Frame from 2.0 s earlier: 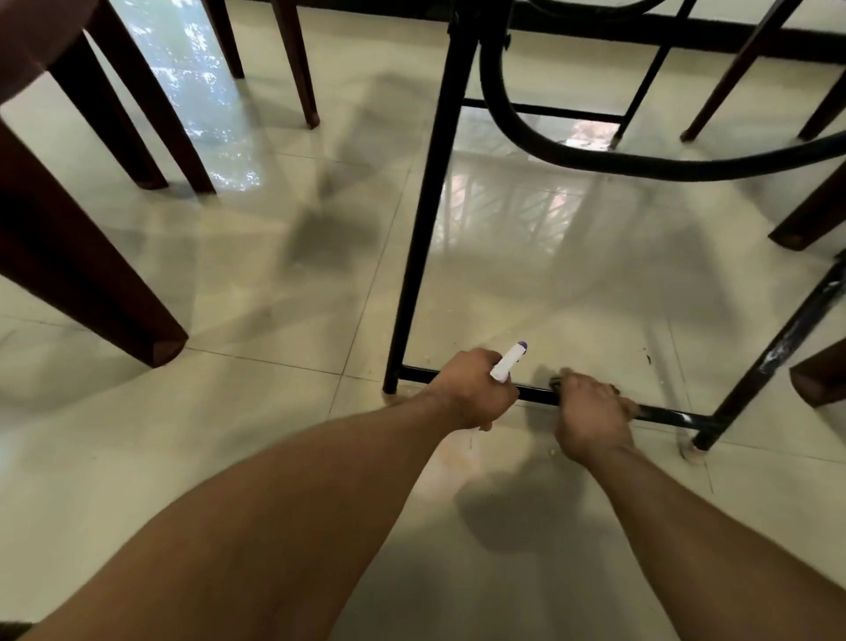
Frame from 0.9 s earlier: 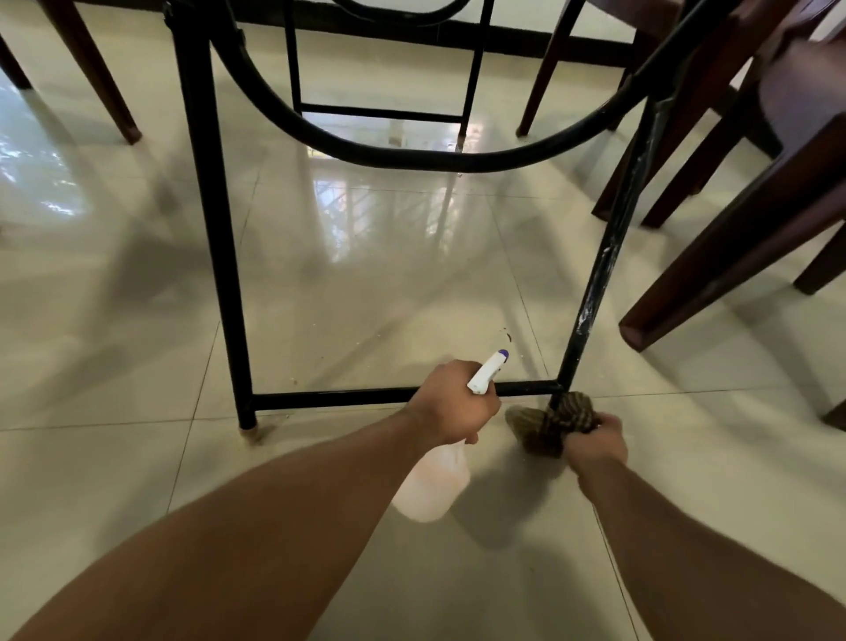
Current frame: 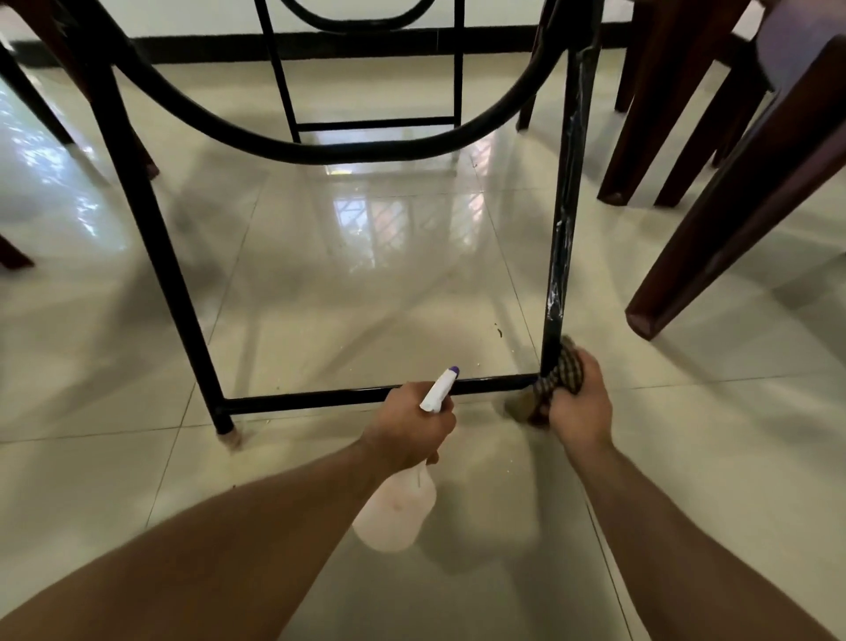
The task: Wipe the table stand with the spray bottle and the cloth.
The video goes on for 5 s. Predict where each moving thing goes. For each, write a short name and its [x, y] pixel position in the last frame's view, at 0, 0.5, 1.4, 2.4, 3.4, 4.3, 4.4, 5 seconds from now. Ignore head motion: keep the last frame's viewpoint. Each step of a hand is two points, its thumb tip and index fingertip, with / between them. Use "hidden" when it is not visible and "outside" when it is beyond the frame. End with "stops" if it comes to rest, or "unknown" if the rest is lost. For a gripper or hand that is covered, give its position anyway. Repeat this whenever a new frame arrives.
translucent spray bottle with white and blue nozzle: [408, 476] [469, 471] [493, 345] [483, 283] [482, 301] [479, 323] stops
brown checked cloth: [550, 383] [557, 386] [578, 259] [521, 59] [576, 28] [538, 192] [544, 232] [550, 134]
left hand: [442, 418]/[440, 420] [501, 411]/[504, 417] [525, 274]/[524, 281] [504, 199]/[509, 194] [502, 224]/[508, 218] [498, 252]/[506, 251] [499, 253]/[503, 255] [499, 248]/[506, 242]
right hand: [557, 396]/[564, 351] [583, 371]/[539, 344] [613, 247]/[579, 202] outside [572, 33]/outside [547, 196]/[549, 202] [560, 221]/[560, 221] [558, 140]/[585, 95]

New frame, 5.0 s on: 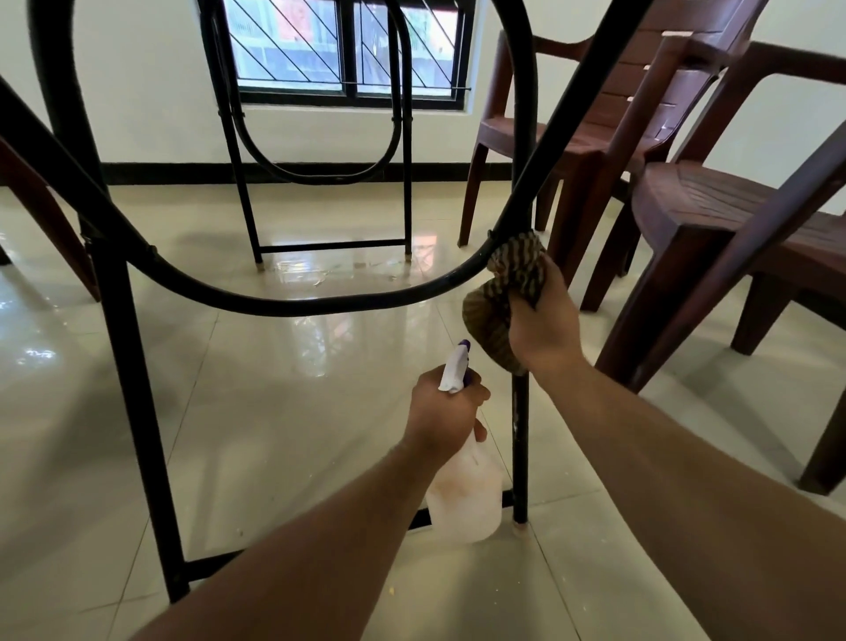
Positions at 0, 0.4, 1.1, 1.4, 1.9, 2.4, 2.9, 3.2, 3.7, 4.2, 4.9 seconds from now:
translucent spray bottle with white and blue nozzle: [464, 459] [454, 473] [444, 496] [446, 493] [443, 499] [409, 513] [400, 535] [360, 572] [289, 636] outside outside
brown checked cloth: [504, 297] [512, 379] [506, 466] [513, 491] [482, 502] [541, 508] [523, 481] [478, 522] [491, 493] [302, 534] [166, 584]
left hand: [473, 391]/[479, 388] [468, 411]/[472, 413] [460, 439]/[459, 443] [465, 432]/[463, 434] [463, 439]/[461, 440] [438, 450]/[434, 451] [430, 467]/[428, 467] [397, 501]/[394, 503] [329, 544]/[331, 547] [153, 599]/[153, 602] outside
right hand: [511, 303]/[526, 269] [512, 395]/[527, 366] [507, 472]/[514, 466] [520, 499]/[515, 484] [457, 545]/[454, 506] [533, 519]/[557, 489] [523, 521]/[526, 477] [481, 569]/[471, 519] [508, 505]/[511, 470] [287, 571]/[288, 542] [196, 569]/[176, 533]

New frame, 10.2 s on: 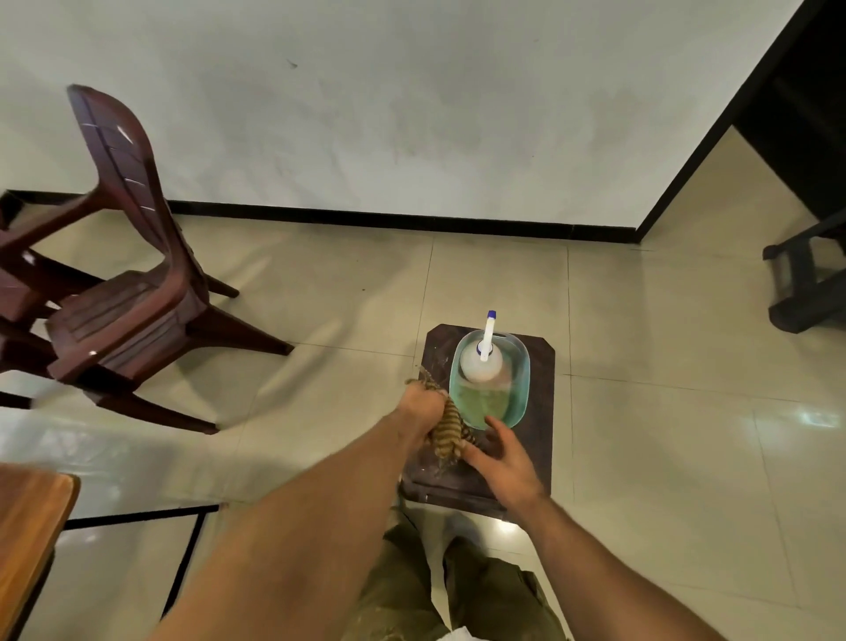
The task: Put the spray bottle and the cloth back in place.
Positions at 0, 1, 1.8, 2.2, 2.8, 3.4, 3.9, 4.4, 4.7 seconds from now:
brown checked cloth: [447, 428] [434, 422] [407, 464] [392, 473] [393, 448] [453, 432] [484, 467] [483, 424] [485, 424]
left hand: [436, 399]/[445, 403] [405, 407]/[412, 412] [361, 453]/[366, 470] [375, 520]/[384, 510] [341, 452]/[361, 438] [425, 410]/[443, 435] [474, 443]/[471, 438] [477, 401]/[467, 396] [472, 408]/[464, 395]
right hand: [457, 445]/[477, 419] [428, 429]/[431, 427] [404, 472]/[404, 486] [385, 494]/[372, 493] [406, 454]/[405, 451] [487, 432]/[472, 429] [507, 456]/[505, 445] [512, 410]/[512, 397] [508, 407]/[513, 397]

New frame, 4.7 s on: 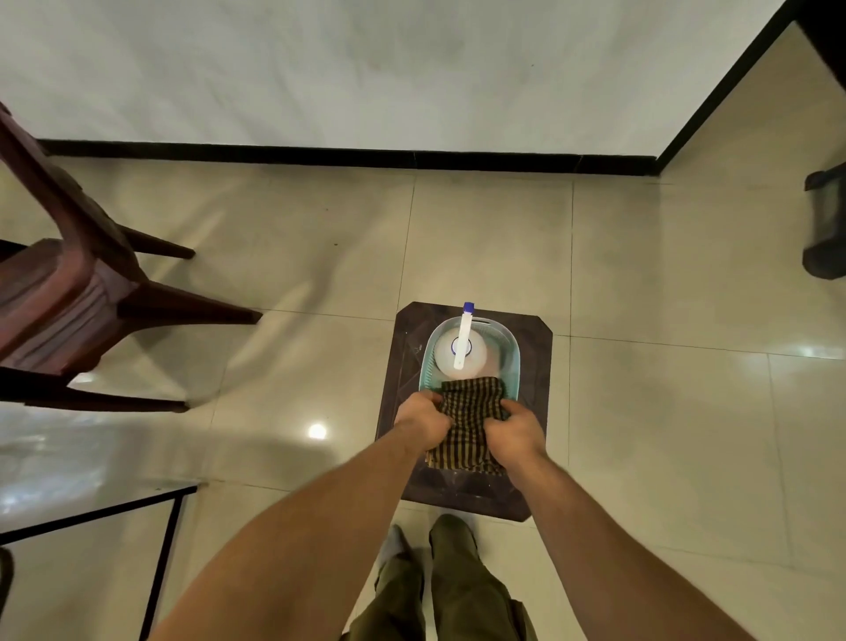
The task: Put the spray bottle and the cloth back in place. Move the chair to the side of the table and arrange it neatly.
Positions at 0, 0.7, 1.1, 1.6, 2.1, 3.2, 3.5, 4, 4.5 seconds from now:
left hand: [446, 419]/[439, 398] [442, 423]/[438, 398] [453, 457]/[459, 429] [430, 478]/[424, 428] outside outside unknown
right hand: [491, 420]/[498, 401] [480, 434]/[493, 409] [485, 466]/[477, 429] [437, 479]/[436, 427] outside outside unknown

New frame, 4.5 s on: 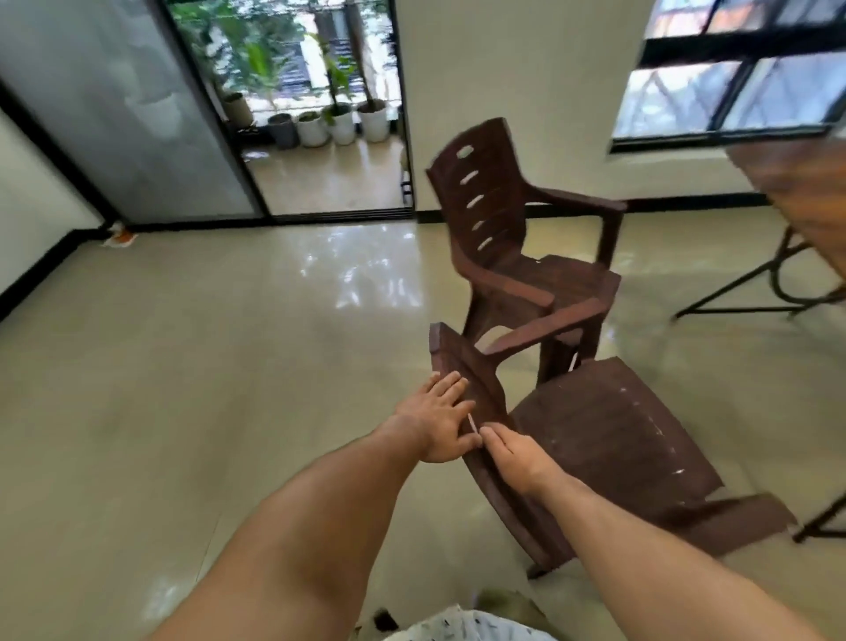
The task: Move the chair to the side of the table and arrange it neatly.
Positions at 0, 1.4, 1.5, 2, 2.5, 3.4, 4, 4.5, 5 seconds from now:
maroon plastic armchair: [575, 443] [654, 379] [698, 366] [769, 338] [770, 314] [752, 307] [764, 314] [761, 328] [761, 321]
left hand: [483, 432]/[474, 395] [629, 390]/[648, 369] [657, 381]/[674, 361] [721, 355]/[734, 340] [703, 344]/[702, 341] [686, 340]/[682, 342] [699, 345]/[702, 348] [694, 345]/[692, 348] [699, 340]/[702, 340]
right hand: [485, 429]/[480, 428] [658, 410]/[714, 431] [685, 401]/[737, 423] [747, 372]/[788, 388] [730, 354]/[756, 374] [728, 385]/[738, 359] [749, 394]/[754, 373] [736, 409]/[742, 377] [718, 387]/[752, 371]

